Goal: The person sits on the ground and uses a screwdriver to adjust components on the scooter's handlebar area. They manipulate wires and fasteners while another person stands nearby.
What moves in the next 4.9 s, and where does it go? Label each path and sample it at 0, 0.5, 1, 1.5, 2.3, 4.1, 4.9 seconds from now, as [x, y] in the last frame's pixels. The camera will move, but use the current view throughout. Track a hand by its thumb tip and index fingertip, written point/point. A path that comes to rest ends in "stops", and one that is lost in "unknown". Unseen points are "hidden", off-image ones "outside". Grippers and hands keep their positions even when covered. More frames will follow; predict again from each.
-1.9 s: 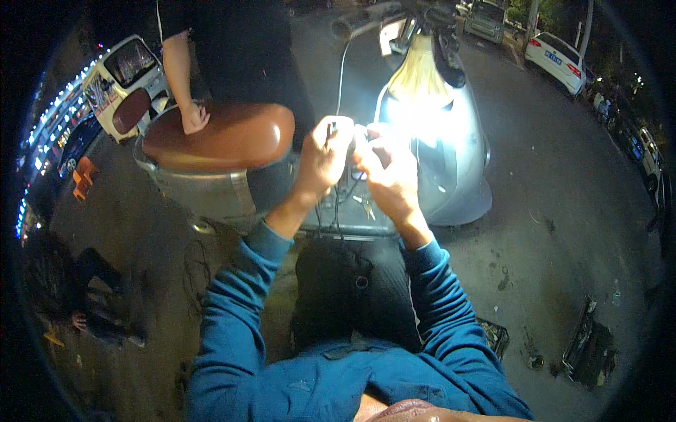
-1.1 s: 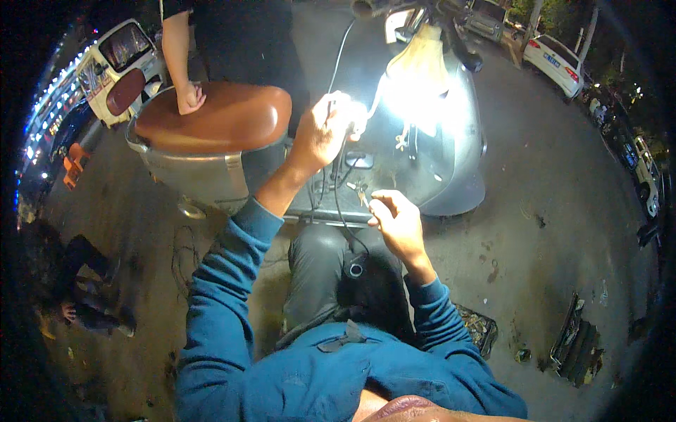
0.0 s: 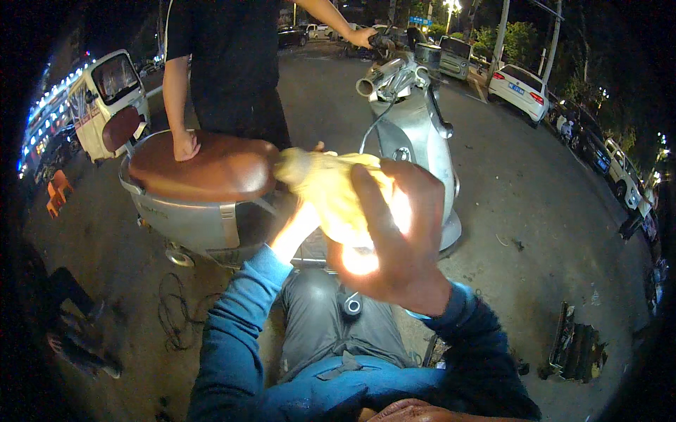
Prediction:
work light bulb with yellow housing: [343, 198] [444, 28] [459, 103] [459, 117] stops
black handlebar switch housing: [339, 172] [345, 172] [341, 158] [337, 151] [298, 77] hidden hidden
black throttle grip with cable: [353, 306] [353, 306] [353, 306] [353, 306] [318, 293] [306, 228] [306, 228]
left hand: [338, 167]/[329, 152] [345, 168]/[342, 158] [340, 148]/[345, 148] [332, 140]/[338, 141] [330, 59]/[332, 69] [356, 55]/[357, 70] [352, 63]/[359, 60]
right hand: [348, 227]/[353, 168] [432, 28]/[428, 3] [457, 120]/[463, 108] [365, 291]/[369, 247] [303, 316]/[303, 252] [398, 120]/[402, 106] [398, 89]/[396, 86]

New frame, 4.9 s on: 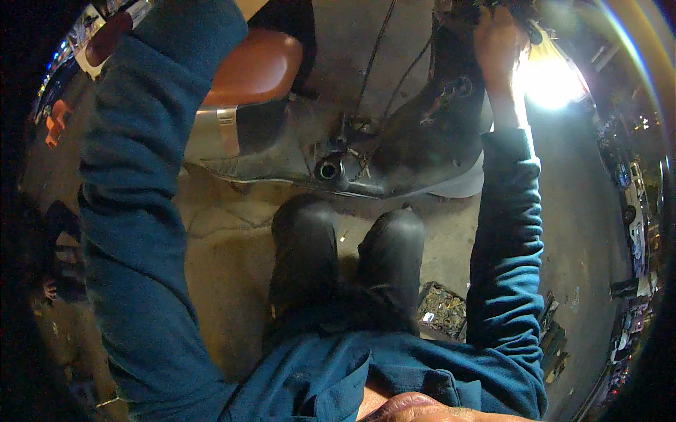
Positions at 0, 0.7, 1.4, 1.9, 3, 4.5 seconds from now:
black handlebar switch housing: hidden hidden hidden hidden [428, 9] outside
left hand: outside outside outside outside outside/[438, 2] outside
right hand: [477, 11]/[474, 8] [483, 14]/[489, 16] [469, 14]/[475, 12] [484, 18]/[489, 12] [463, 35]/[470, 31] [423, 42]/outside

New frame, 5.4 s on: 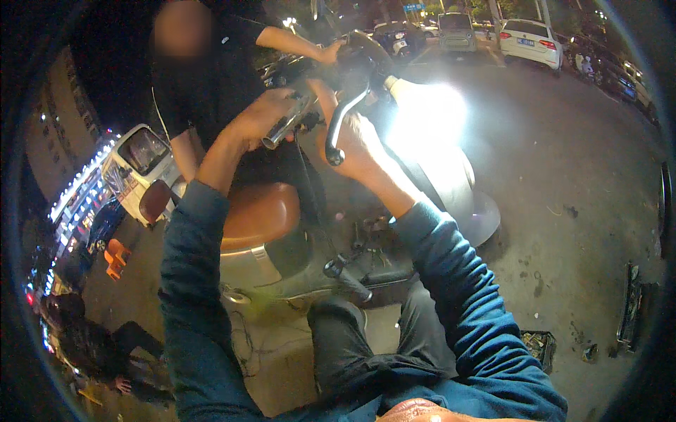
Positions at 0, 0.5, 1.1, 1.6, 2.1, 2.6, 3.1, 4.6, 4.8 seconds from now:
work light bulb with yellow housing: [426, 108] [426, 108] [426, 108] [426, 108] [426, 108] [426, 108] [426, 108] [340, 32] [347, 32]
black handlebar switch housing: [303, 119] [301, 127] [296, 139] [296, 138] [302, 138] [308, 137] stops
left hand: [301, 101]/[305, 109] [299, 106]/[305, 111] [299, 116]/[304, 122] [298, 124]/[305, 120] [300, 122]/[307, 126] [309, 119]/[314, 124] [307, 121]/[315, 121] [308, 116]/[315, 116] [310, 113]/[318, 117]
right hand: [325, 132]/[321, 80] [302, 156]/[324, 106] [339, 80]/[321, 79] [339, 92]/[328, 87] [342, 99]/[332, 92] [330, 118]/[332, 93] [323, 116]/[319, 83] outside outside

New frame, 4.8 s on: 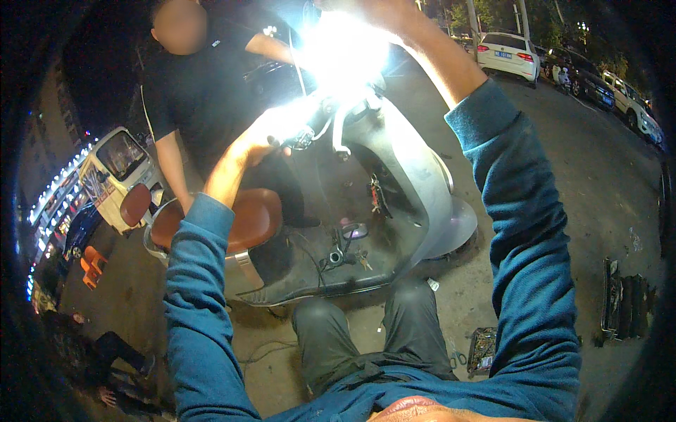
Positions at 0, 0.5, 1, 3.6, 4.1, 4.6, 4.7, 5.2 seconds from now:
work light bulb with yellow housing: [345, 44] [337, 39] [347, 44] [417, 112] stops
rearview mirror with stalk and clamp: [353, 230] [353, 230] [353, 230] [353, 230] [352, 233] [362, 218] [363, 214] [372, 253]
right hand: outside [305, 5]/outside [307, 18]/[321, 11] [356, 249]/[357, 251] [363, 240]/[360, 245] [365, 225]/[360, 231] [365, 226]/[362, 228] [382, 265]/[387, 264]

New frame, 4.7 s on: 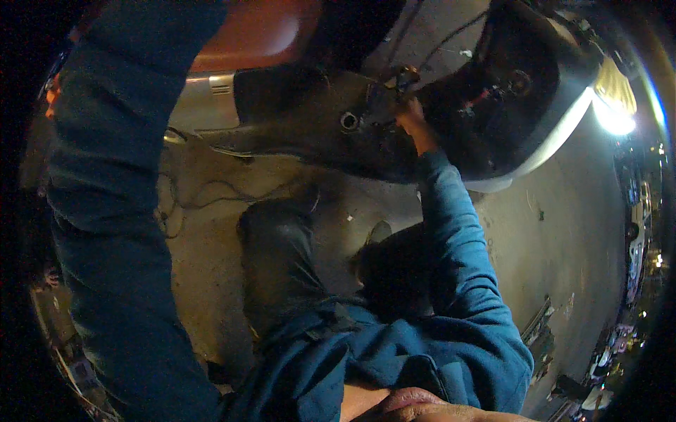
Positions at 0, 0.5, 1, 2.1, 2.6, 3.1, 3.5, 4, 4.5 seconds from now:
rearview mirror with stalk and clamp: [404, 87] [405, 149] [458, 203] [595, 303] [553, 286] [542, 266] [641, 272] hidden hidden
right hand: [394, 99]/[388, 97] [403, 165]/[408, 166] [448, 237]/[446, 232] [594, 304]/[589, 290] [531, 295]/[529, 287] [518, 276]/[516, 269] [622, 281]/[619, 268] unknown

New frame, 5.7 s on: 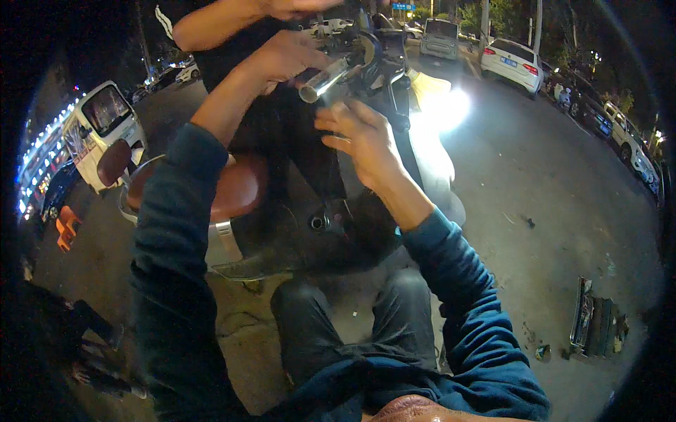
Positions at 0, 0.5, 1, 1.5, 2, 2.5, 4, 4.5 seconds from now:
black handlebar switch housing: [308, 76] [338, 54] [341, 47] [341, 43] [344, 44] [350, 44] hidden hidden
left hand: [329, 64]/[324, 65] [340, 54]/[339, 54] [341, 53]/[335, 46] [344, 52]/[336, 40] [349, 52]/[343, 39] [350, 51]/[348, 37] [370, 46]/[358, 45] [349, 39]/[342, 36]
right hand: [336, 107]/[329, 106] [338, 84]/[335, 76] [337, 84]/[340, 72] [340, 80]/[340, 69] [350, 80]/[346, 69] [357, 78]/[352, 69] [349, 85]/[336, 80] [381, 102]/[378, 98]

